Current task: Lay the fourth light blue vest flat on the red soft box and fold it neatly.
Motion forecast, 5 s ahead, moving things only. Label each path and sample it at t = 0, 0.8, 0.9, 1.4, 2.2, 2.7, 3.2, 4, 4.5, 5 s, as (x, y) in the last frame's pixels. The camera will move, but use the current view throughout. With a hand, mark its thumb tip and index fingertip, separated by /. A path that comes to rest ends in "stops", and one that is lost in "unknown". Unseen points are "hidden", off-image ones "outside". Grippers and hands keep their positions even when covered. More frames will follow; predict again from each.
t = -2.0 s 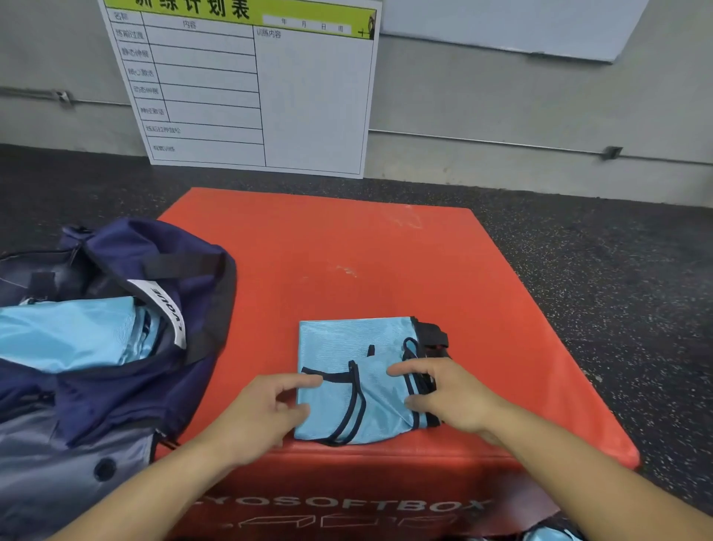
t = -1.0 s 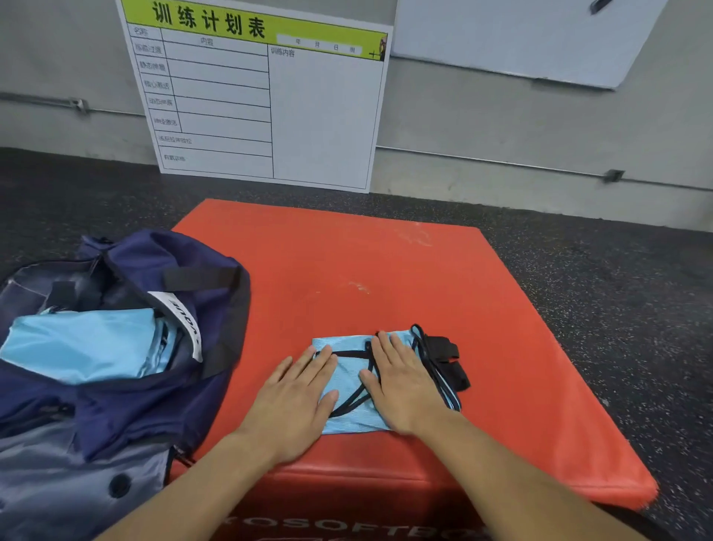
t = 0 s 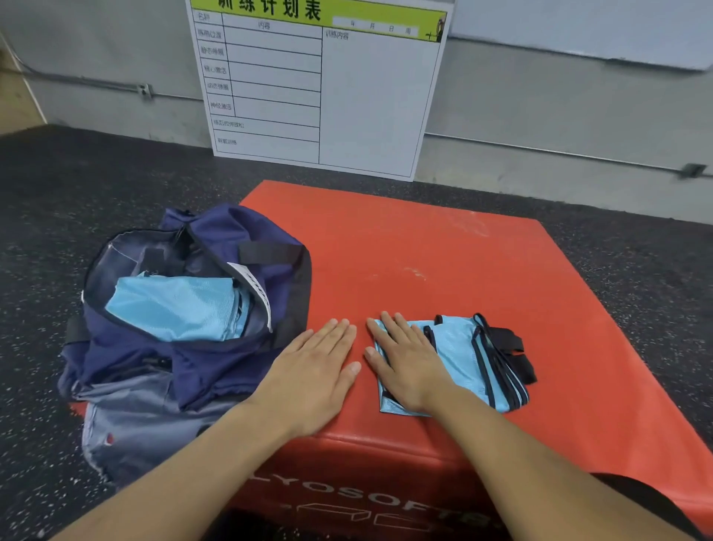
light blue vest with black trim: (451, 364) (453, 369) (454, 370) (455, 345) (466, 330) (463, 354) (452, 365) (436, 366) (428, 347) (339, 298)
left hand: (355, 363)/(352, 326) (421, 408)/(427, 363) (423, 405)/(427, 361) (407, 388)/(409, 343) (392, 371)/(395, 345) (414, 388)/(429, 382) (413, 360)/(432, 365) (412, 364)/(419, 346) (391, 354)/(410, 321) (293, 322)/(314, 275)
right hand: (369, 349)/(371, 317) (493, 458)/(472, 407) (493, 459)/(471, 410) (509, 396)/(486, 370) (463, 393)/(445, 365) (502, 375)/(487, 393) (497, 381)/(487, 377) (472, 369)/(463, 357) (463, 370)/(458, 330) (380, 323)/(376, 272)

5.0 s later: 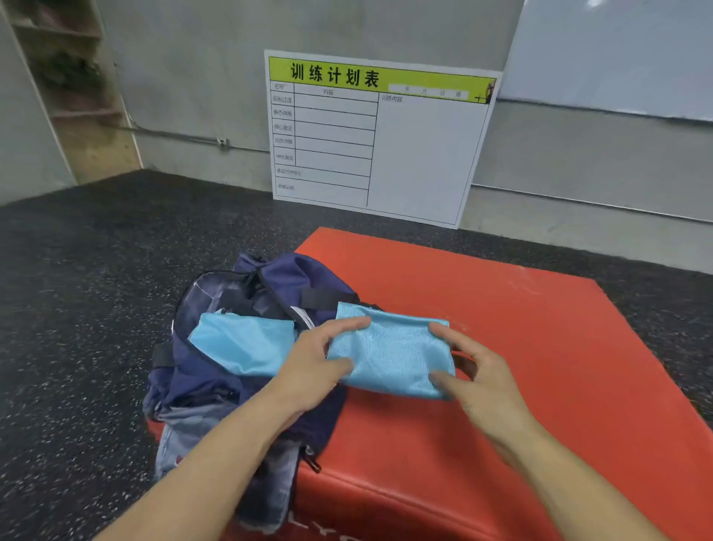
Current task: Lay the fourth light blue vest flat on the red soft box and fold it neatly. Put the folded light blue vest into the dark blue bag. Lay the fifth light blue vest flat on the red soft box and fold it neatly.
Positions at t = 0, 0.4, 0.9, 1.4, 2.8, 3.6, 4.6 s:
light blue vest with black trim: (392, 351) (247, 297) (245, 288) (262, 312) (274, 320) (274, 320) hidden
left hand: (347, 370)/(369, 327) (203, 314)/(231, 277) (207, 293)/(232, 266) (247, 303)/(250, 294) (280, 290)/(271, 266) outside outside
right hand: (430, 379)/(428, 329) (280, 319)/(278, 272) (280, 307)/(280, 270) (288, 308)/(287, 292) (305, 311)/(310, 275) outside outside

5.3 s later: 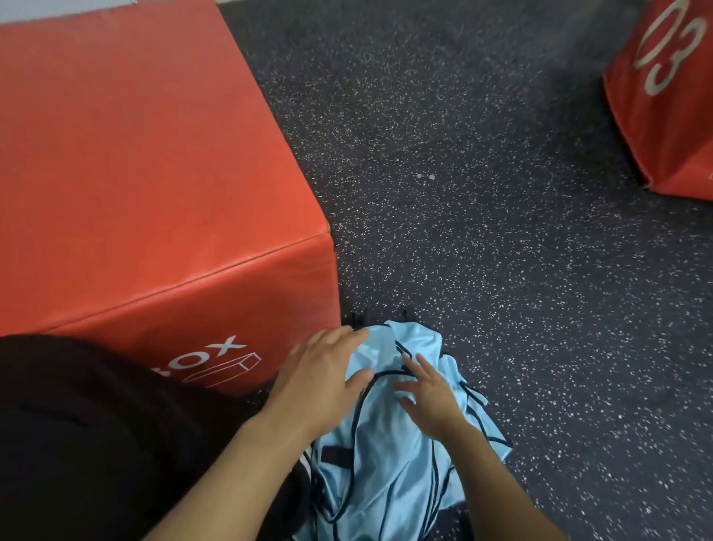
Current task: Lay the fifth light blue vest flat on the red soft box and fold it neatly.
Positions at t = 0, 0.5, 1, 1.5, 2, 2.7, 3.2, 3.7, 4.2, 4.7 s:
light blue vest with black trim: (384, 446) (380, 443) (385, 448) (266, 520) (309, 499) (364, 458) (364, 458) (365, 474) outside outside
left hand: (372, 360)/(368, 315) (364, 357)/(360, 314) (366, 377)/(368, 317) (312, 302)/(298, 186) (252, 362)/(261, 282) (337, 399)/(357, 350) (362, 434)/(380, 392) (361, 435)/(380, 395) (355, 435)/(370, 362) (279, 297)/(292, 241)
right hand: (398, 395)/(390, 386) (413, 407)/(401, 400) (429, 379)/(411, 377) (318, 263)/(278, 245) (342, 385)/(324, 365) (418, 469)/(408, 443) (421, 466)/(407, 441) (398, 498)/(386, 470) (380, 429)/(368, 402) (352, 333)/(352, 268)

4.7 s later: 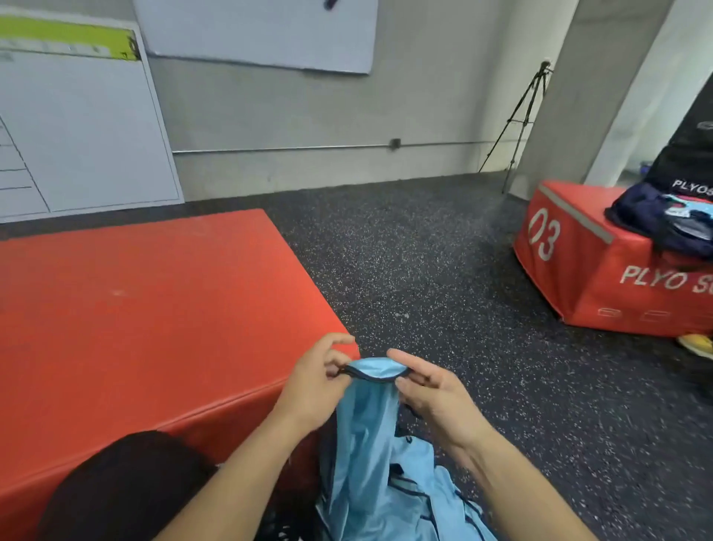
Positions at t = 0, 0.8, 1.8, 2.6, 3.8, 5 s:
light blue vest with black trim: (365, 446) (159, 222) outside outside (73, 173) (40, 329)
left hand: (345, 378)/(356, 345) (150, 38)/outside outside unknown
right hand: (391, 389)/(386, 358) (142, 87)/(108, 68) outside outside (143, 21)/(146, 12) (240, 317)/(232, 328)

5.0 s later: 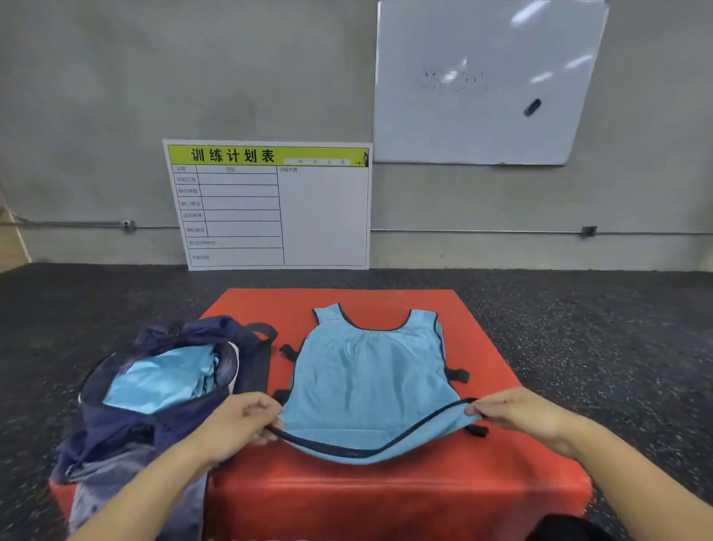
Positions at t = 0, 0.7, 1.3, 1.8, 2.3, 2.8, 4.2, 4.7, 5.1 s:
light blue vest with black trim: (370, 385) (369, 405) (370, 386) (375, 384) (376, 394) (380, 409) (382, 410) (383, 404) (382, 395)
left hand: (276, 411)/(276, 420) (317, 405)/(308, 386) (334, 357)/(332, 357) (329, 344)/(322, 332) (331, 369)/(324, 350) (321, 416)/(307, 412) (306, 495)/(309, 439) (295, 466)/(300, 449) (276, 449)/(290, 446)
right hand: (476, 410)/(466, 418) (425, 416)/(429, 395) (370, 366)/(372, 359) (423, 341)/(435, 332) (429, 364)/(439, 350) (446, 403)/(456, 389) (458, 523)/(455, 438) (515, 489)/(476, 454) (506, 476)/(482, 464)

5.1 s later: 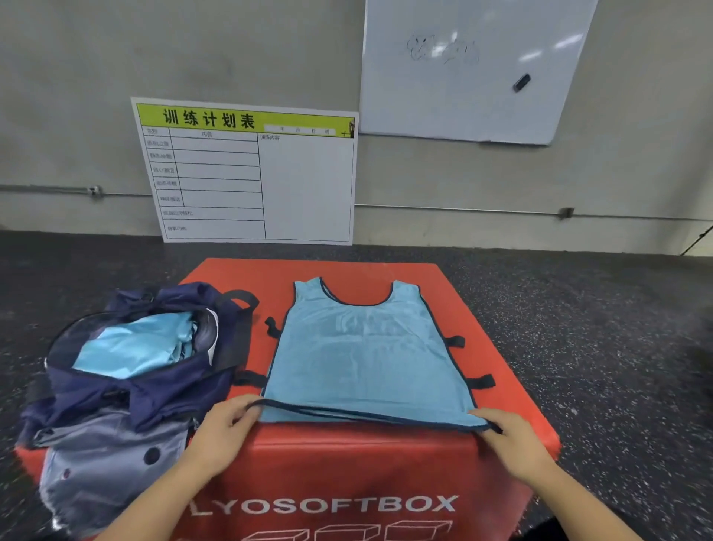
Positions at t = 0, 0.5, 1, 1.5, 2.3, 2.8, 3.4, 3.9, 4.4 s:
light blue vest with black trim: (365, 357) (361, 377) (356, 370) (354, 369) (351, 383) (355, 387) (357, 377) (358, 368) (357, 365)
left hand: (259, 409)/(273, 406) (248, 406)/(255, 402) (265, 346)/(270, 340) (275, 376)/(285, 362) (257, 418)/(272, 389) (266, 394)/(277, 378) (265, 357)/(284, 335) (270, 341)/(286, 322) (281, 326)/(287, 312)
right hand: (482, 431)/(461, 420) (469, 426)/(463, 419) (455, 364)/(450, 354) (438, 377)/(428, 364) (461, 431)/(439, 399) (442, 403)/(429, 384) (439, 360)/(428, 340) (436, 343)/(424, 326) (428, 328)/(424, 313)

